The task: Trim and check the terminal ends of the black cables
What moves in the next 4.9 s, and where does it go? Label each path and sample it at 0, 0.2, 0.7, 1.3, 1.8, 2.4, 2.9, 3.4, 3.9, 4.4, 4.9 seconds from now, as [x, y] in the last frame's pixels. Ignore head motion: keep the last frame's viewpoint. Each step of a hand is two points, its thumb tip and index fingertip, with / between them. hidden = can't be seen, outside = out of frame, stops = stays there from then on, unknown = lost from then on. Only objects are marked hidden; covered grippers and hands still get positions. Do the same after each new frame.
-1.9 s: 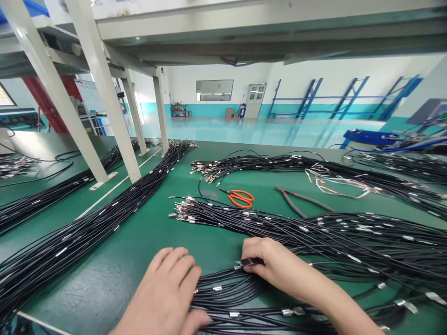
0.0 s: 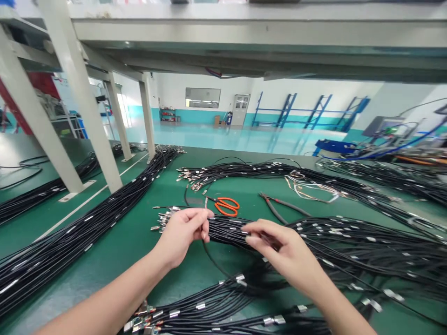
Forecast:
slim black pen-shaped tool: [264, 238] [262, 237] [259, 243] [263, 245] [263, 246] [262, 246] [262, 246] [261, 246] [259, 245] stops
black cable with metal terminal: [215, 264] [222, 296] [222, 315] [219, 299] [216, 300] stops
left hand: [208, 210]/[214, 216] [232, 248]/[230, 269] [236, 258]/[237, 261] [232, 256]/[231, 259] [230, 254]/[231, 245] [229, 254]/[229, 251] [230, 252]/[228, 252] [230, 253]/[228, 258] [229, 253]/[227, 246] stops
right hand: [246, 237]/[241, 235] [241, 236]/[235, 235] [233, 236]/[250, 255] [234, 238]/[250, 257] [234, 239]/[248, 257] [232, 237]/[241, 257] [231, 237]/[244, 255] [230, 238]/[243, 256] [231, 237]/[240, 257] stops

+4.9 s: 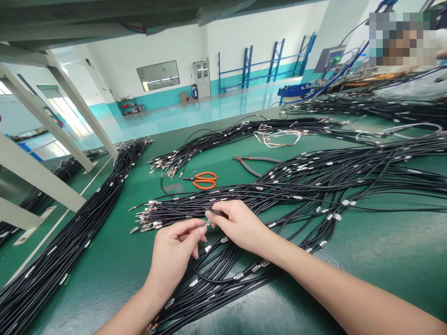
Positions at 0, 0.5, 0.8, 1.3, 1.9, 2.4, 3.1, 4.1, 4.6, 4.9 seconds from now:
slim black pen-shaped tool: [219, 213] [219, 214] [236, 175] [221, 168] [229, 178] stops
orange-handled scissors: [202, 181] [202, 181] [202, 181] [202, 181] [225, 187] [251, 230] [256, 233] [257, 237] stops
left hand: [206, 228]/[207, 223] [207, 227]/[209, 228] [205, 223]/[208, 230] [204, 225]/[210, 231] [206, 229]/[211, 235] [212, 241]/[216, 242] stops
right hand: [207, 212]/[219, 227] [207, 212]/[220, 226] [225, 181]/[222, 176] [216, 173]/[215, 171] [226, 192]/[226, 188] [242, 240]/[256, 224] [248, 241]/[258, 227] [249, 246]/[260, 233] stops

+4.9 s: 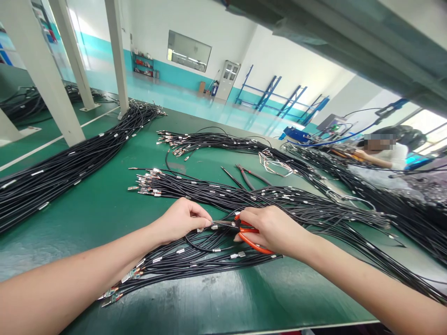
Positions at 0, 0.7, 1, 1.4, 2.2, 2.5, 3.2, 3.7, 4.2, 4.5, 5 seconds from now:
orange-handled scissors: [247, 232] [246, 233] [246, 233] [252, 229] [245, 229] [245, 229] [252, 219] [226, 202] [224, 201] [226, 200] [228, 204]
black cable with metal terminal: [197, 248] [197, 247] [197, 248] [197, 247] [196, 248] [197, 248] [197, 247] [195, 242] [194, 240] [196, 238] [198, 238]
left hand: [211, 223]/[214, 226] [211, 223]/[213, 227] [210, 224]/[213, 228] [212, 224]/[213, 227] [210, 224]/[213, 228] [210, 224]/[213, 227] [212, 223]/[214, 225] [208, 210]/[211, 204] [208, 207]/[206, 207] [210, 205]/[207, 207] [209, 205]/[205, 210]
right hand: [235, 235]/[246, 229] [235, 235]/[247, 230] [235, 235]/[248, 231] [238, 229]/[251, 227] [233, 234]/[245, 225] [233, 234]/[246, 225] [229, 216]/[246, 219] [212, 200]/[219, 199] [212, 199]/[218, 197] [213, 198]/[220, 196] [213, 201]/[221, 199]

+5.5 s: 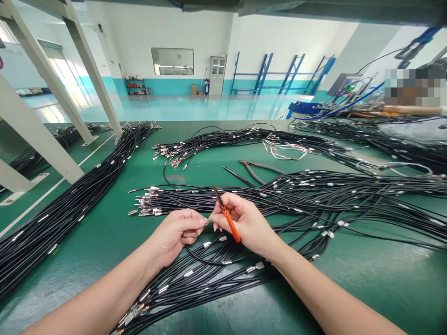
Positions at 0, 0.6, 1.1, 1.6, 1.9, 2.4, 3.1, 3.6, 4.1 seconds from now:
orange-handled scissors: [228, 219] [227, 221] [228, 218] [228, 220] [228, 214] [228, 213] [211, 253] [211, 238] [185, 206]
black cable with metal terminal: [199, 260] [198, 260] [198, 260] [198, 261] [200, 261] [198, 262] [179, 276] hidden hidden
left hand: [208, 222]/[201, 226] [208, 223]/[198, 227] [207, 222]/[200, 227] [207, 221]/[198, 226] [211, 221]/[206, 226] [210, 222]/[208, 228] [156, 243]/[157, 250] [154, 312]/[149, 288] [151, 299]/[152, 285]
right hand: [209, 219]/[220, 214] [212, 221]/[219, 218] [209, 217]/[219, 213] [210, 218]/[219, 215] [211, 210]/[220, 210] [212, 214]/[222, 210] [216, 253]/[211, 255] [216, 239]/[210, 241] [191, 207]/[185, 207]

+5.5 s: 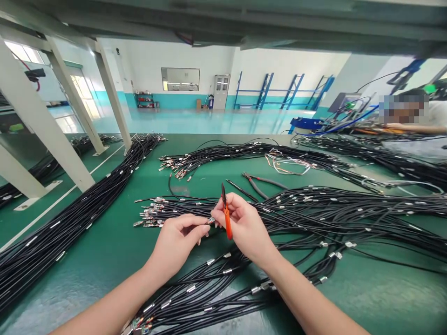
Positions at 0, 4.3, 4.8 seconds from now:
orange-handled scissors: [226, 216] [218, 237] [223, 240]
black cable with metal terminal: [208, 223] [206, 239] [203, 242]
left hand: [209, 226]/[213, 226] [209, 231]/[209, 235] [203, 242]/[206, 248]
right hand: [211, 210]/[219, 211] [215, 244]/[209, 236] [204, 233]/[213, 232]

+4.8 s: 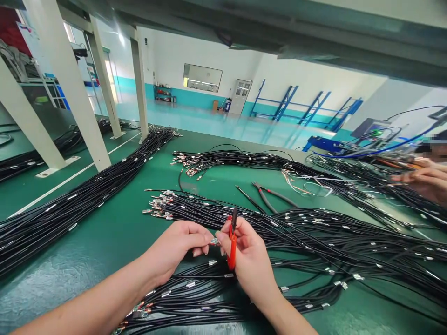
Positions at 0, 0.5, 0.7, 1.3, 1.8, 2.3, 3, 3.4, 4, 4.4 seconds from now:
orange-handled scissors: [233, 244] [232, 245] [233, 247] [236, 243] [236, 243] [237, 234] [216, 264] [217, 226] [220, 222] [223, 222]
black cable with metal terminal: [212, 242] [213, 243] [216, 247] [214, 242] [214, 241] [214, 235] [169, 276] [175, 272] [183, 267] [183, 267]
left hand: [211, 242]/[214, 249] [214, 244]/[215, 250] [214, 245]/[217, 255] [212, 241]/[216, 245] [212, 242]/[215, 245] [212, 236]/[216, 227] [162, 264]/[165, 265] [169, 294]/[161, 295] [169, 248]/[169, 256] [181, 194]/[180, 205]
right hand: [214, 233]/[222, 235] [217, 234]/[226, 234] [217, 238]/[227, 238] [218, 234]/[226, 233] [220, 234]/[228, 232] [228, 227]/[233, 227] [226, 266]/[219, 269] [216, 232]/[212, 230] [219, 222]/[217, 220] [219, 219]/[219, 220]

